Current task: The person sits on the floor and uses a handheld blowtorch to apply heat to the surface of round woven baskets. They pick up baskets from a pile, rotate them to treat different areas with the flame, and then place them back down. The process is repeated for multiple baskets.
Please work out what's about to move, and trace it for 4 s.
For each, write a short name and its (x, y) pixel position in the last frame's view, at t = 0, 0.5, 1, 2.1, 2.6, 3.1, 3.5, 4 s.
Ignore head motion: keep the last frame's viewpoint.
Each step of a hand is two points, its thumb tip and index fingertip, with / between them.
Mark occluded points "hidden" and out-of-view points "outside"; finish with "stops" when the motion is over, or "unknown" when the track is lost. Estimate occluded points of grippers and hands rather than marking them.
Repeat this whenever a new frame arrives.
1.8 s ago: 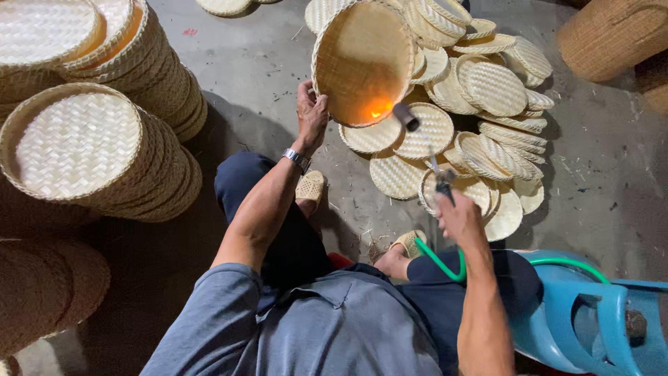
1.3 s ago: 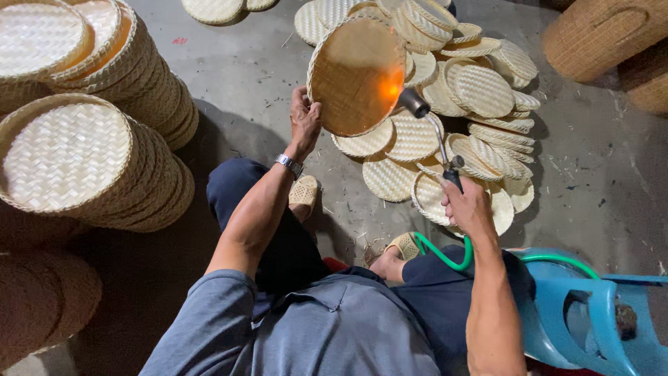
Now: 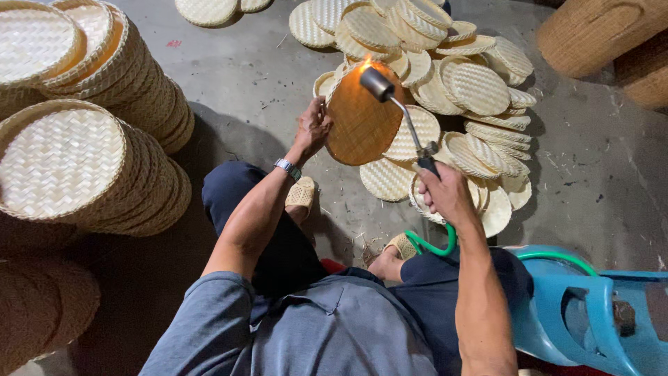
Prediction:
gas blowtorch with green hose: (413, 134) (422, 141) (447, 167) (402, 159) (389, 170) (420, 172) (433, 168) (444, 162)
round woven bamboo basket: (364, 113) (365, 122) (354, 174) (362, 115) (351, 88) (338, 68) (346, 69) (346, 78)
left hand: (326, 118)/(326, 98) (336, 125)/(343, 102) (344, 161)/(349, 155) (321, 102)/(329, 109) (304, 93)/(312, 90) (283, 82)/(294, 75) (285, 76)/(294, 72) (288, 65)/(296, 64)
right hand: (421, 170)/(421, 182) (424, 174)/(423, 188) (445, 200)/(444, 215) (413, 200)/(413, 211) (403, 212)/(404, 225) (424, 214)/(423, 228) (438, 208)/(438, 221) (449, 202)/(447, 213)

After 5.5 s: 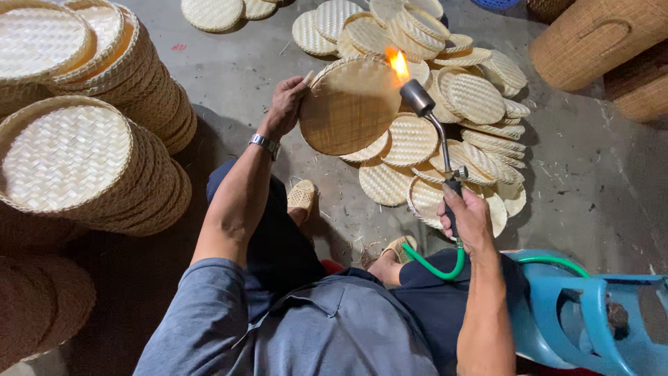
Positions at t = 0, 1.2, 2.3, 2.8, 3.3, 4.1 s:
gas blowtorch with green hose: (445, 151) (391, 171) (428, 147) (451, 127) (441, 135) (497, 135)
round woven bamboo basket: (350, 106) (340, 79) (344, 96) (174, 54) (36, 154) (35, 148)
left hand: (308, 79)/(314, 86) (297, 80)/(303, 77) (307, 83)/(314, 86) (204, 102)/(209, 92) (98, 177)/(105, 173) (245, 118)/(236, 89)
right hand: (447, 191)/(444, 205) (410, 207)/(413, 224) (430, 191)/(430, 203) (447, 164)/(444, 180) (443, 172)/(442, 182) (481, 170)/(480, 177)

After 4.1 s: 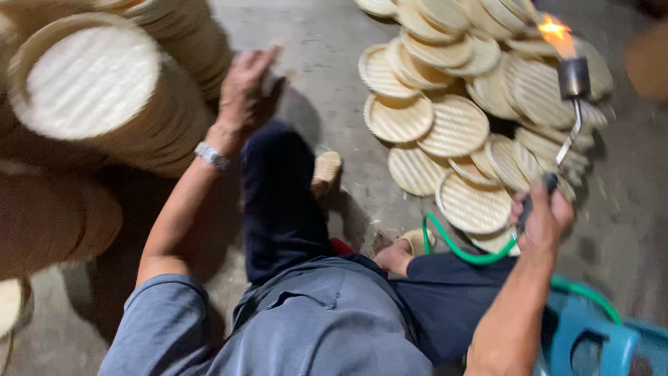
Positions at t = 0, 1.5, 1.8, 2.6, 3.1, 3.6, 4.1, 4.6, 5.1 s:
gas blowtorch with green hose: (568, 144) (587, 136) (546, 147) (495, 161) (503, 151) (474, 167) (472, 150) (458, 140) (471, 143)
round woven bamboo basket: (419, 167) (404, 161) (389, 167) (389, 52) (392, 45) (381, 22) (395, 55) (392, 75) (388, 77)
left hand: (284, 81)/(279, 47) (384, 159)/(385, 161) (372, 153)/(375, 145) (321, 27)/(334, 19) (320, 30)/(333, 22) (310, 27)/(322, 16) (334, 39)/(345, 26) (347, 53)/(359, 51) (353, 59)/(365, 60)
right hand: (536, 181)/(532, 188) (541, 175)/(539, 175) (524, 183)/(516, 194) (490, 210)/(481, 226) (495, 200)/(487, 215) (468, 219)/(463, 234) (464, 200)/(457, 214) (457, 186)/(453, 201) (462, 181)/(457, 197)

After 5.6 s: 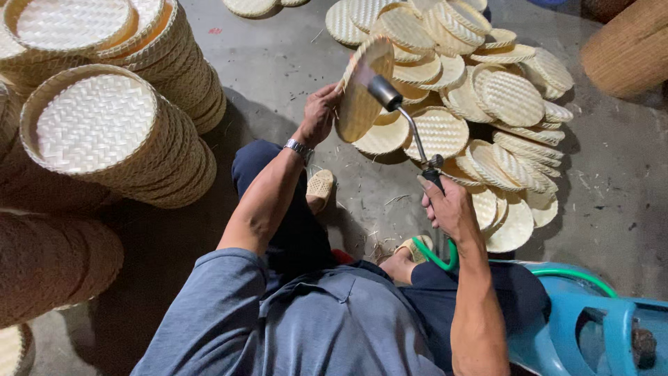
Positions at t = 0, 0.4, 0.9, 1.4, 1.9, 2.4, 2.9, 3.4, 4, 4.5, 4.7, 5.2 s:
gas blowtorch with green hose: (419, 144) (411, 164) (416, 165) (439, 143) (450, 148) (455, 132) (440, 126) (485, 123) (497, 129) (438, 156) (422, 157) (414, 167)
round woven bamboo basket: (364, 90) (341, 61) (364, 85) (355, 111) (344, 74) (363, 85) (375, 97) (385, 108) (412, 170) (403, 127) (390, 99) (369, 65)
left hand: (337, 88)/(347, 85) (303, 66)/(314, 59) (323, 73)/(333, 71) (349, 96)/(356, 97) (360, 124)/(363, 122) (364, 148)/(365, 143) (369, 162)/(374, 152) (391, 179)/(393, 171) (379, 127)/(376, 104) (361, 116)/(362, 115) (352, 109)/(350, 102) (331, 100)/(328, 93)
right hand: (424, 182)/(425, 200) (423, 202)/(422, 216) (435, 203)/(434, 217) (447, 184)/(446, 201) (454, 187)/(452, 201) (454, 164)/(454, 178) (434, 162)/(432, 176) (439, 161)/(447, 167) (463, 180)/(476, 179) (447, 193)/(446, 208) (435, 201)/(436, 213) (424, 208)/(430, 215)

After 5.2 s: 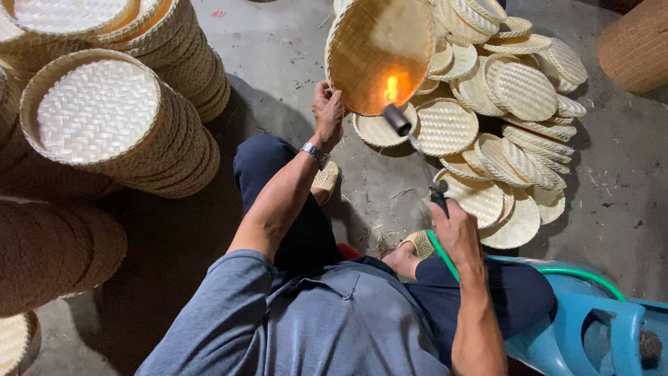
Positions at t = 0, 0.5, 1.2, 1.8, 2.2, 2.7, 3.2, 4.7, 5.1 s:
gas blowtorch with green hose: (424, 162) (459, 146) (475, 145) (491, 131) (474, 120) (432, 161) (490, 165) (469, 144) (467, 145)
round woven bamboo basket: (380, 54) (378, 52) (381, 60) (388, 75) (396, 93) (400, 87) (385, 86) (126, 71) (86, 107)
left hand: (340, 91)/(337, 83) (340, 92)/(336, 85) (342, 96)/(338, 87) (345, 103)/(344, 95) (351, 108)/(352, 99) (353, 104)/(355, 95) (341, 77)/(343, 64) (101, 127)/(92, 124) (65, 148)/(61, 152)
right hand: (433, 204)/(439, 211) (458, 187)/(461, 194) (482, 181)/(480, 197) (495, 168)/(493, 185) (479, 160)/(478, 176) (448, 202)/(449, 219) (497, 200)/(489, 209) (469, 179)/(467, 186) (468, 182)/(466, 189)

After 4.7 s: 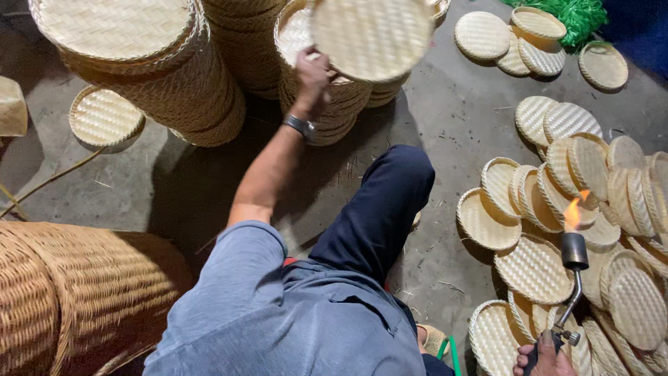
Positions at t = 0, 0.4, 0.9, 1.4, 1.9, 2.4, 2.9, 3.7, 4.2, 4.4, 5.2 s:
gas blowtorch with green hose: (572, 301) (570, 300) (568, 297) (661, 358) outside outside outside (594, 305) (558, 295) (575, 299) (612, 321)
round woven bamboo basket: (372, 31) (319, 31) (315, 29) (323, 22) stops
round woven bamboo basket: (490, 218) (490, 218) (490, 218) (490, 218) (490, 218) (477, 203) (495, 219) (497, 193) (574, 147) (569, 148) (567, 176)
left hand: (327, 54)/(321, 47) (285, 46)/(280, 46) (287, 53)/(266, 43) (463, 149)/(478, 131) (478, 233)/(475, 221) (461, 218)/(444, 219) (494, 246)/(491, 249) (465, 191)/(463, 192) (525, 150)/(526, 153) (519, 153)/(519, 155) (517, 167)/(517, 171)
right hand: (545, 328)/(536, 331) (543, 330)/(534, 333) (543, 325)/(532, 332) (598, 363)/(591, 370) (622, 367)/(618, 369) (620, 365)/(618, 364) (612, 360)/(612, 359) (565, 328)/(557, 330) (531, 332)/(526, 327) (543, 333)/(537, 336) (574, 349)/(564, 353)

